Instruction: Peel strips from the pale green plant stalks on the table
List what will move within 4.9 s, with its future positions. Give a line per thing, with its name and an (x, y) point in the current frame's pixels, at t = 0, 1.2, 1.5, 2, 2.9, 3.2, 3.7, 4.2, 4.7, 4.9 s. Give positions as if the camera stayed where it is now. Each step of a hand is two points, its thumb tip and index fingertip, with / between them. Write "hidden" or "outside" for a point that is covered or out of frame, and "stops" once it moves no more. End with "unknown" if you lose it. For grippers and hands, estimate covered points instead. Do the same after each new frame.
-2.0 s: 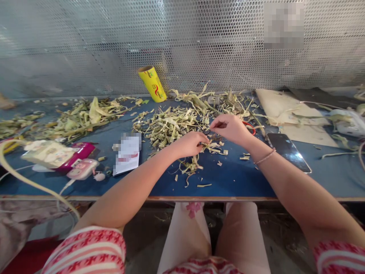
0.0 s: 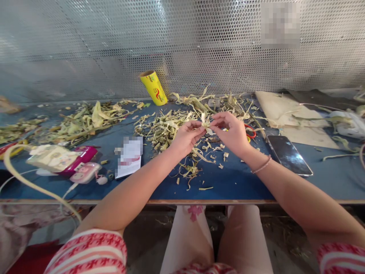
pale green plant stalk piece: (205, 123) (206, 127) (204, 127) (204, 126) (202, 127) (204, 128) (205, 131) stops
left hand: (203, 128)/(199, 125) (210, 130)/(206, 125) (208, 129)/(206, 127) (209, 127)/(208, 128) (205, 124)/(205, 128) (210, 127)/(208, 130) (211, 130)/(206, 134) stops
right hand: (211, 126)/(211, 119) (208, 128)/(208, 124) (210, 130)/(205, 127) (210, 128)/(205, 126) (208, 130)/(204, 126) (210, 130)/(206, 127) (212, 134)/(206, 135) (213, 133)/(206, 135) (216, 132)/(209, 134) (213, 130)/(210, 134)

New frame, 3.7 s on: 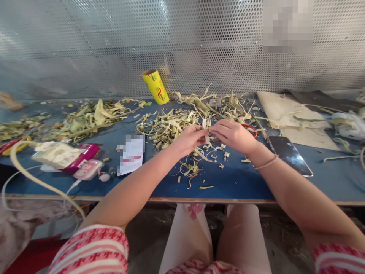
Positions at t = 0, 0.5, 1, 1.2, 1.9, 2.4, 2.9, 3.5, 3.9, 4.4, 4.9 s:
pale green plant stalk piece: (206, 131) (207, 131) (208, 130) (208, 131) (209, 133) (195, 122) (190, 119) (181, 114) (185, 116) (205, 130) (206, 131)
scissors with red and yellow handles: (248, 130) (248, 130) (248, 130) (248, 130) (248, 130) (239, 134) (237, 128) (245, 125) (251, 128) stops
left hand: (212, 130)/(207, 133) (212, 130)/(207, 133) (213, 132)/(209, 136) (212, 132)/(209, 134) (208, 138)/(208, 137) (202, 125)/(199, 126) (196, 121)/(196, 123) (186, 114)/(185, 116) (191, 117)/(191, 121) (207, 134)/(208, 134) (208, 133)/(208, 133)
right hand: (214, 134)/(208, 134) (214, 133)/(208, 135) (217, 131)/(210, 134) (214, 130)/(211, 134) (211, 137)/(211, 138) (239, 136)/(239, 129) (240, 130)/(241, 121) (241, 124)/(248, 119) (212, 136)/(209, 136) (213, 129)/(214, 132) (211, 130)/(211, 132)

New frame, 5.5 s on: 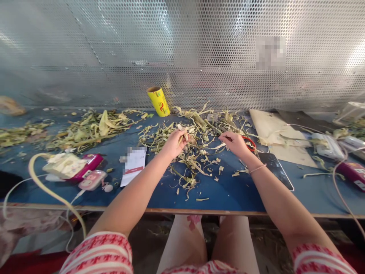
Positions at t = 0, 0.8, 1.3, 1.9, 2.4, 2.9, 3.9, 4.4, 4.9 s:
pale green plant stalk piece: (185, 134) (182, 129) (207, 145) (200, 143) (195, 137) (197, 140) (203, 144) stops
left hand: (186, 131)/(185, 133) (183, 130)/(184, 130) (209, 152)/(210, 152) (202, 148)/(202, 146) (199, 141)/(197, 140) (202, 143)/(199, 146) (205, 149)/(202, 150) (206, 150)/(200, 153) (205, 148)/(200, 152)
right hand: (220, 137)/(218, 140) (218, 139)/(216, 139) (211, 144)/(209, 146) (207, 145)/(207, 146) (208, 147)/(207, 142) (205, 147)/(202, 148) (208, 147)/(203, 147) (208, 149)/(205, 147) (208, 149)/(202, 148)

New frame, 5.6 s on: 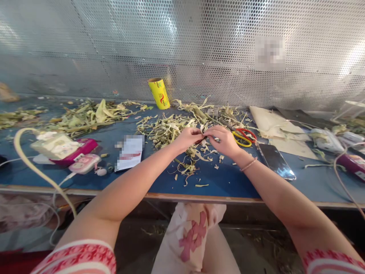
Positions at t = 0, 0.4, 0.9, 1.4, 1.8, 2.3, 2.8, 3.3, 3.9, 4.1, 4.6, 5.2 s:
pale green plant stalk piece: (202, 133) (203, 133) (203, 133) (203, 133) (203, 131) (202, 130) (197, 125) (201, 129) (206, 130) (206, 130) (207, 131) (208, 134)
left hand: (205, 137)/(202, 140) (205, 135)/(204, 137) (205, 135)/(203, 138) (205, 135)/(202, 138) (204, 136)/(200, 139) (204, 132)/(199, 138) (200, 128)/(194, 134) (205, 132)/(201, 137) (211, 137)/(207, 137) (212, 137)/(208, 137) (210, 139)/(207, 139) (211, 141)/(209, 141)
right hand: (210, 135)/(203, 137) (210, 135)/(200, 134) (208, 136)/(203, 137) (209, 135)/(206, 138) (205, 140)/(208, 139) (212, 135)/(208, 135) (213, 135)/(209, 135) (213, 129)/(213, 132) (210, 128)/(211, 131) (210, 128)/(211, 131) (213, 126)/(214, 129) (213, 125)/(215, 129)

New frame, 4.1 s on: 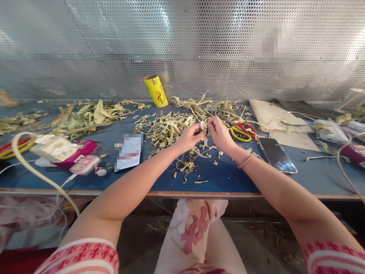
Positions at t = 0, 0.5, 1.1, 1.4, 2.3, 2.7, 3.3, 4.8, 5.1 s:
pale green plant stalk piece: (204, 126) (204, 127) (206, 131) (199, 125) (202, 124) (205, 130) (200, 125) (195, 127) (196, 127)
left hand: (210, 133)/(206, 134) (208, 135)/(205, 135) (209, 137)/(207, 138) (202, 127)/(199, 127) (204, 128)/(199, 125) (210, 136)/(207, 132) (203, 129)/(199, 124) (194, 123)/(194, 127) (195, 122)/(195, 127)
right hand: (207, 124)/(209, 127) (211, 122)/(212, 125) (211, 120)/(213, 125) (214, 114)/(208, 126) (211, 118)/(213, 126) (206, 125)/(204, 128) (203, 130)/(206, 131) (205, 132)/(205, 136) (202, 138)/(203, 141)

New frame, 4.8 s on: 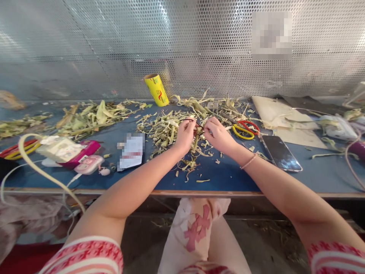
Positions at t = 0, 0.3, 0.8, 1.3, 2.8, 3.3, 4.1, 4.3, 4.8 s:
left hand: (195, 122)/(196, 125) (196, 121)/(196, 125) (192, 120)/(195, 126) (198, 121)/(199, 126) (205, 124)/(198, 124) stops
right hand: (206, 130)/(206, 134) (204, 136)/(205, 140) (203, 140)/(206, 141) (205, 136)/(208, 140) (206, 130)/(206, 132) (209, 125)/(205, 127) (209, 122)/(203, 123) (210, 121)/(203, 122) (210, 123)/(206, 123)

